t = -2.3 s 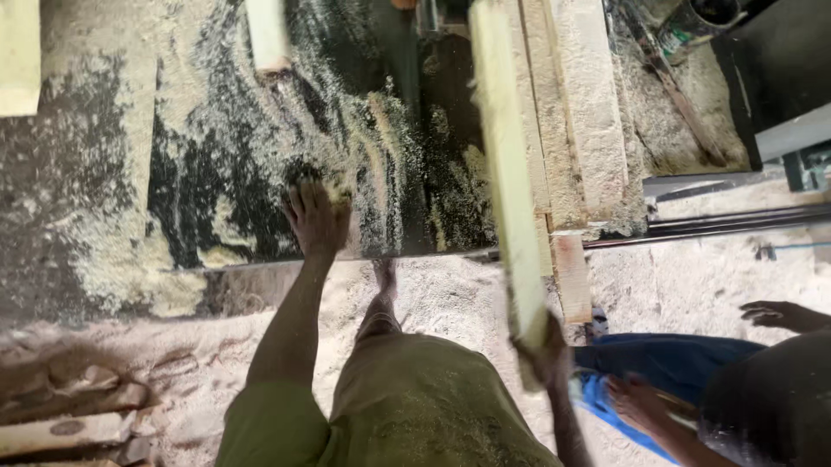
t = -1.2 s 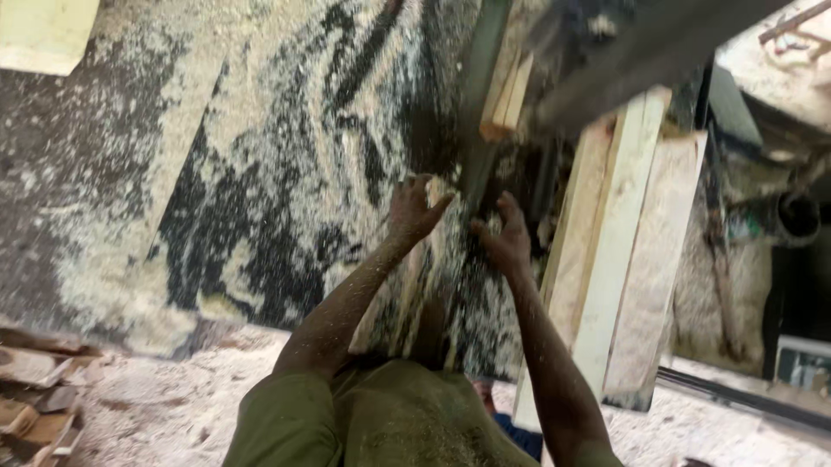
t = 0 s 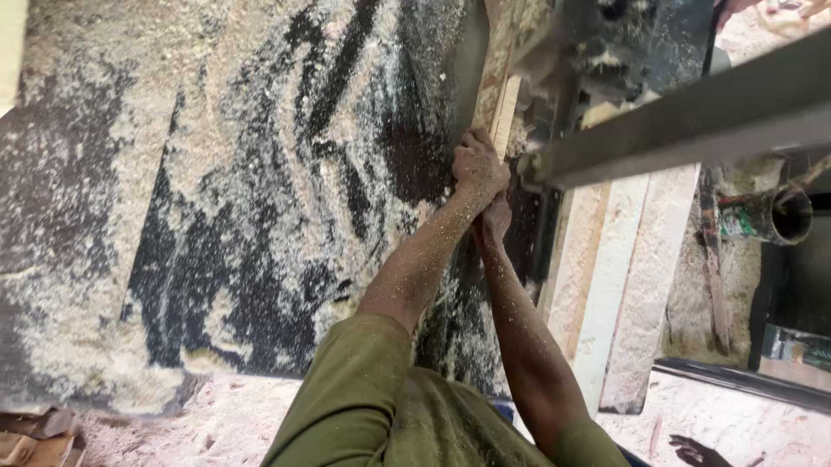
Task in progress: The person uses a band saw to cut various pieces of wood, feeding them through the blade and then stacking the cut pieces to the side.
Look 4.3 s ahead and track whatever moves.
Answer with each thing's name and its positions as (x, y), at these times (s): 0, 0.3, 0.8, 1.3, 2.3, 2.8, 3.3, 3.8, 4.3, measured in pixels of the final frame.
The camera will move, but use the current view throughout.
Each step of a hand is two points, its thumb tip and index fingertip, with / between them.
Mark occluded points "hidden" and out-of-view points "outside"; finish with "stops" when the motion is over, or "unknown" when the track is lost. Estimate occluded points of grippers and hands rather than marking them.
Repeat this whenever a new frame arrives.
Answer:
brown bark-edged offcut: (491, 84) (494, 102) (500, 164) (433, 302) (349, 59) (349, 59) (349, 59) hidden hidden
short tan wooden batten: (506, 123) (510, 138) (529, 206) (482, 355) (760, 317) (720, 331) (720, 331) (720, 331) hidden
curved yellowish offcut: hidden hidden hidden hidden hidden (497, 113) (497, 113) (497, 113) (478, 96)
yellow wooden batten: hidden hidden hidden hidden hidden (528, 132) (528, 132) (528, 132) (499, 104)
left hand: (497, 163)/(467, 127) (499, 195)/(468, 156) (482, 250)/(456, 205) (451, 368)/(438, 344) (370, 262)/(338, 231) (365, 264)/(335, 237) (362, 287)/(333, 259) (407, 263)/(383, 239) (472, 173)/(453, 149)
right hand: (473, 187)/(490, 181) (468, 214)/(488, 204) (448, 268)/(479, 246) (479, 398)/(473, 376) (621, 296)/(673, 279) (643, 250)/(601, 227) (457, 266)/(492, 233) (453, 209)/(497, 188) (455, 142)/(521, 139)

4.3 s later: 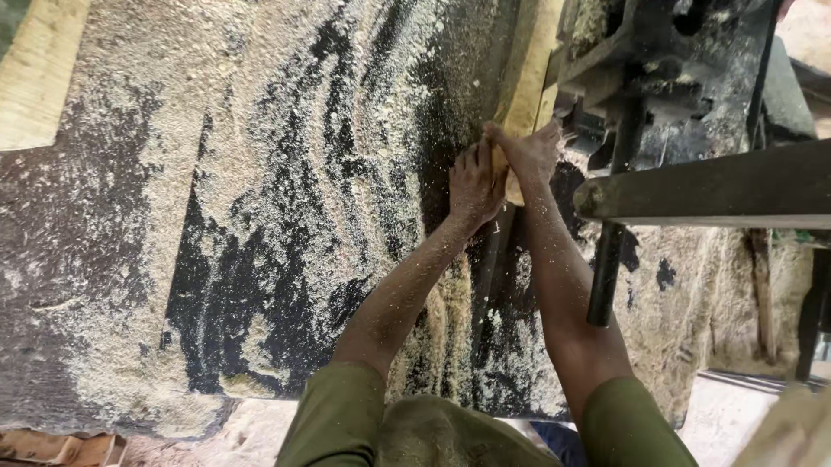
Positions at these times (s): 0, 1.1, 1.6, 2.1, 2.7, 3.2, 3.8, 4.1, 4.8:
curved yellowish offcut: (522, 91) (538, 236) (492, 359) (443, 303) (352, 163) (352, 163) (352, 163) (352, 163) hidden
yellow wooden batten: (548, 101) (575, 262) (546, 409) (528, 457) (699, 360) (774, 336) stops
wide bark-edged slab: hidden hidden hidden hidden (715, 253) (715, 253) (715, 253) (527, 229) (525, 250)
long pale yellow batten: hidden hidden hidden hidden hidden (605, 73) (605, 73) (549, 189) (558, 211)
left hand: (505, 166)/(485, 138) (492, 281)/(472, 249) (477, 392)/(450, 349) (441, 303)/(429, 289) (394, 281)/(358, 242) (394, 291)/(357, 258) (440, 278)/(409, 246) (515, 197)/(468, 162) (516, 251)/(474, 213)
right hand: (487, 130)/(560, 124) (474, 243)/(546, 233) (507, 346)/(525, 323) (480, 399)/(536, 370) (569, 344)/(605, 330) (610, 277)/(673, 263) (541, 294)/(569, 264) (528, 211)/(547, 196) (532, 249)/(527, 253)

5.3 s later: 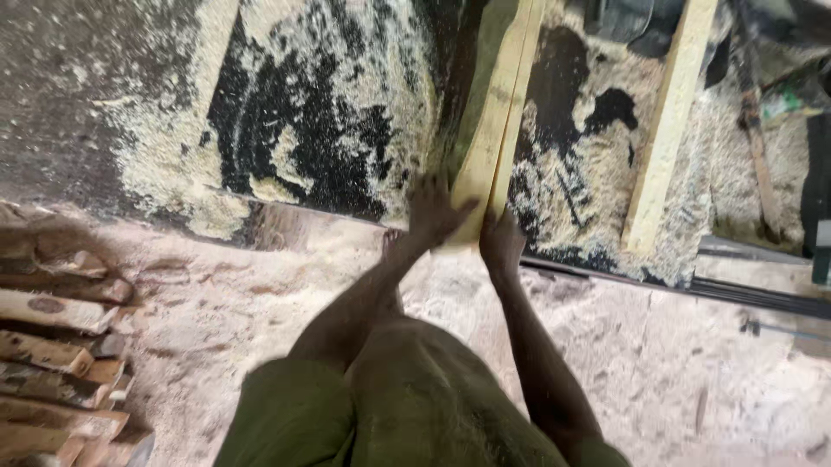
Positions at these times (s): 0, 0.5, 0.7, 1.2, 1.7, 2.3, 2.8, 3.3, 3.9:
wide bark-edged slab: (488, 123) (460, 154) (456, 141) (411, 22) outside outside outside outside hidden
long pale yellow batten: (517, 123) (508, 178) (503, 183) (512, 203) (624, 138) (635, 138) stops
thin bark-edged offcut: hidden hidden hidden hidden outside outside outside outside (515, 19)
short pale yellow batten: hidden hidden hidden hidden hidden (542, 26) (550, 25) (543, 37) (531, 45)
left hand: (478, 206)/(447, 174) (485, 296)/(461, 248) (488, 319)/(496, 284) (441, 79)/(415, 36) (411, 163)/(382, 128) (442, 161)/(424, 141) (560, 70)/(519, 39) (534, 87)/(512, 52) (518, 119)/(491, 83)
right hand: (490, 212)/(495, 222) (533, 298)/(525, 291) (530, 286)/(536, 272) (497, 315)/(538, 294) (564, 247)/(612, 241) (507, 125)/(555, 103) (507, 82)/(543, 79) (496, 113)/(539, 102) (484, 147)/(522, 141)

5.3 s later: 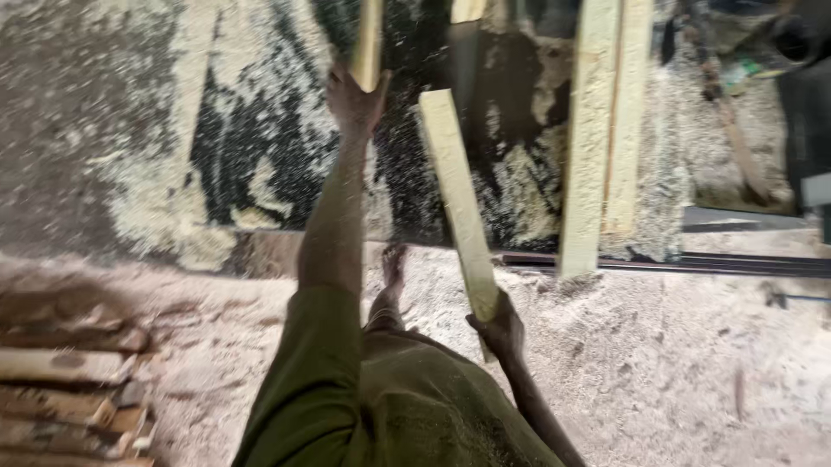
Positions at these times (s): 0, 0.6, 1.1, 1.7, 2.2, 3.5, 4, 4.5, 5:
thin bark-edged offcut: (369, 42) outside outside outside hidden hidden hidden hidden hidden
short pale yellow batten: (458, 218) (636, 107) (623, 122) stops
long greenish bark-edged offcut: (462, 10) (462, 10) (462, 10) (452, 44) (453, 48) (424, 170) (408, 116) outside outside
long pale yellow batten: hidden (480, 19) (480, 19) (477, 58) (476, 54) (458, 165) (479, 154) (488, 194) (518, 224)
left hand: (392, 80)/(337, 55) (398, 232)/(381, 201) (447, 143)/(420, 117) (491, 108)/(453, 65) (485, 124)/(457, 89) (449, 279)/(411, 257) (423, 189)/(416, 183) (460, 156)/(430, 138) (510, 283)/(501, 265)
right hand: (466, 318)/(500, 287) (598, 215)/(639, 197) (477, 182)/(514, 148) (462, 152)/(495, 134) (451, 160)/(491, 139) (469, 307)/(477, 286) (516, 287)/(510, 278) (478, 326)/(525, 293) (497, 370)/(535, 341)

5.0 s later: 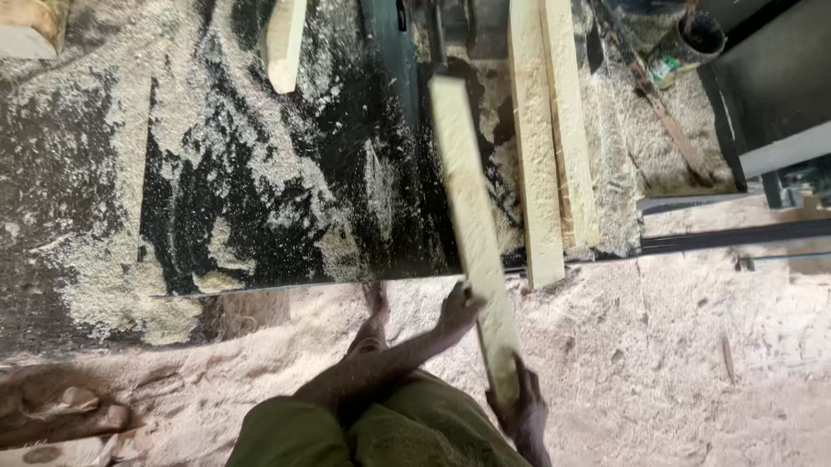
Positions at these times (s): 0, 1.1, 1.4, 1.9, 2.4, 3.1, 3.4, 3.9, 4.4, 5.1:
long pale yellow batten: (478, 244) (534, 152) stops
left hand: (487, 297)/(477, 280) (363, 355)/(358, 347) (406, 377)/(409, 322) outside (403, 303)/(411, 273) (356, 321)/(351, 308) (376, 261)/(368, 247) (387, 203)/(374, 191) (442, 102)/(408, 85) (447, 126)/(415, 104)
right hand: (489, 386)/(521, 350) (443, 377)/(455, 340) (447, 396)/(458, 360) (454, 411)/(464, 382) (463, 409)/(472, 390) (452, 343)/(457, 324) (447, 301)/(446, 286) (434, 219)/(437, 205) (429, 130)/(450, 111) (428, 137)/(456, 127)

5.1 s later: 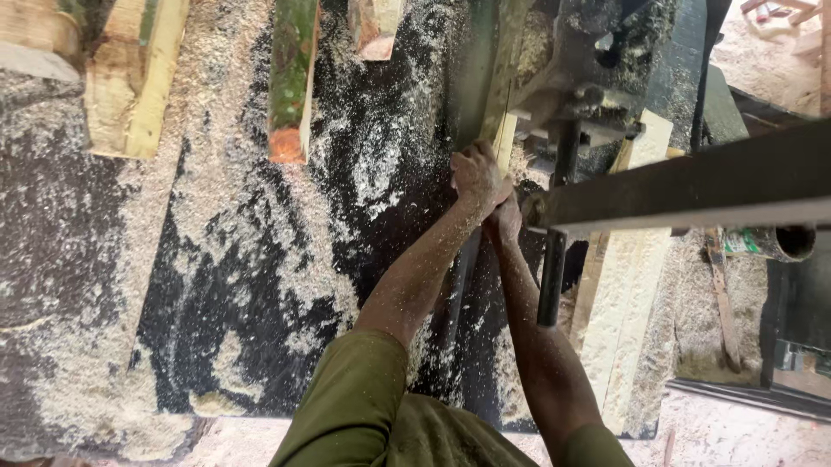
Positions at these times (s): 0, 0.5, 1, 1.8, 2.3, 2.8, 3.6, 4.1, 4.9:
curved green-barked strip: (493, 104) (493, 139) (494, 181) (486, 236) (486, 339) (504, 385) (665, 274) (753, 284) (712, 289)
left hand: (507, 180)/(475, 144) (493, 225)/(465, 190) (491, 258)/(458, 220) (477, 309)/(443, 271) (473, 429)/(438, 380) (508, 384)/(498, 366) (440, 404)/(437, 379) (324, 445)/(304, 440) (466, 279)/(441, 246)
right hand: (482, 187)/(513, 176) (465, 239)/(494, 228) (457, 267)/(487, 262) (445, 319)/(473, 314) outside/(488, 426) outside (606, 398)/(646, 385) (699, 382)/(706, 374) (493, 276)/(524, 239)

